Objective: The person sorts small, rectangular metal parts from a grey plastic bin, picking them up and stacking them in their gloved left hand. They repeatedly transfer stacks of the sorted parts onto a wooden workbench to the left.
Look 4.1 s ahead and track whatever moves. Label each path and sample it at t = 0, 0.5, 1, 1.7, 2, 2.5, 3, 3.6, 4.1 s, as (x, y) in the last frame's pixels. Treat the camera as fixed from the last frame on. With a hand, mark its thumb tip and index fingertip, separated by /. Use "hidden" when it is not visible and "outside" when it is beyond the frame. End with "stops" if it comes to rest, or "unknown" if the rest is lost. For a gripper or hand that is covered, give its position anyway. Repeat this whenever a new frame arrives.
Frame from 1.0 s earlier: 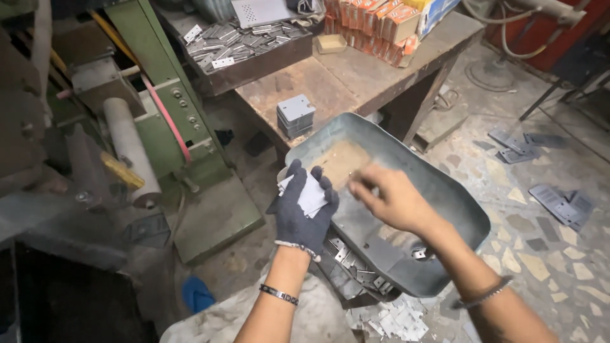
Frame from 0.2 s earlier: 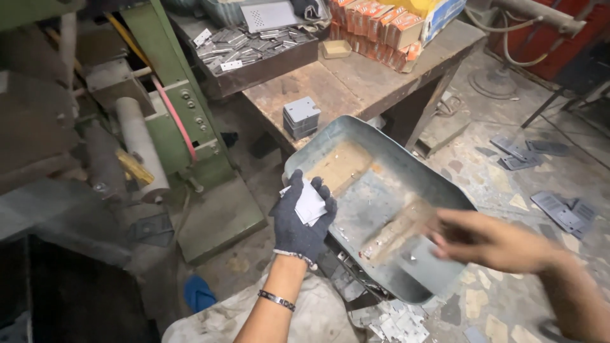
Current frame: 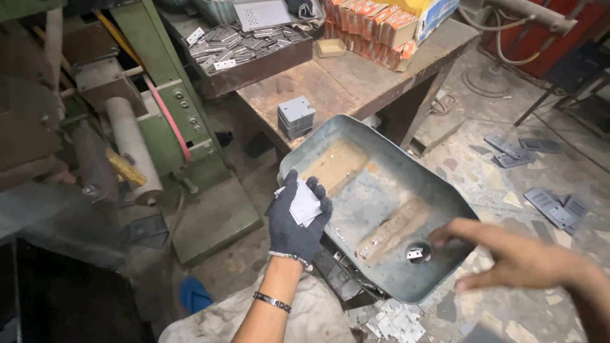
grey plastic bin: (379, 207) (411, 188) (432, 169) stops
handful of rectangular metal plates: (302, 202) (274, 202) (289, 213) (319, 218) (314, 213) (315, 202) (313, 194) (290, 134) (280, 110)
left hand: (292, 183)/(294, 172) (261, 183)/(268, 170) (278, 195)/(286, 189) (298, 185)/(330, 190) (288, 184)/(321, 190) (290, 176)/(323, 176) (300, 165)/(324, 165) (244, 161)/(289, 162) (194, 233)/(211, 225)
right hand: (449, 287)/(424, 246) (426, 269)/(441, 258) (447, 224)/(445, 218) (315, 252)/(307, 190) (311, 247)/(301, 180) (309, 235)/(301, 172) (306, 219)/(295, 161) (277, 158)/(298, 117) (270, 113)/(299, 94)

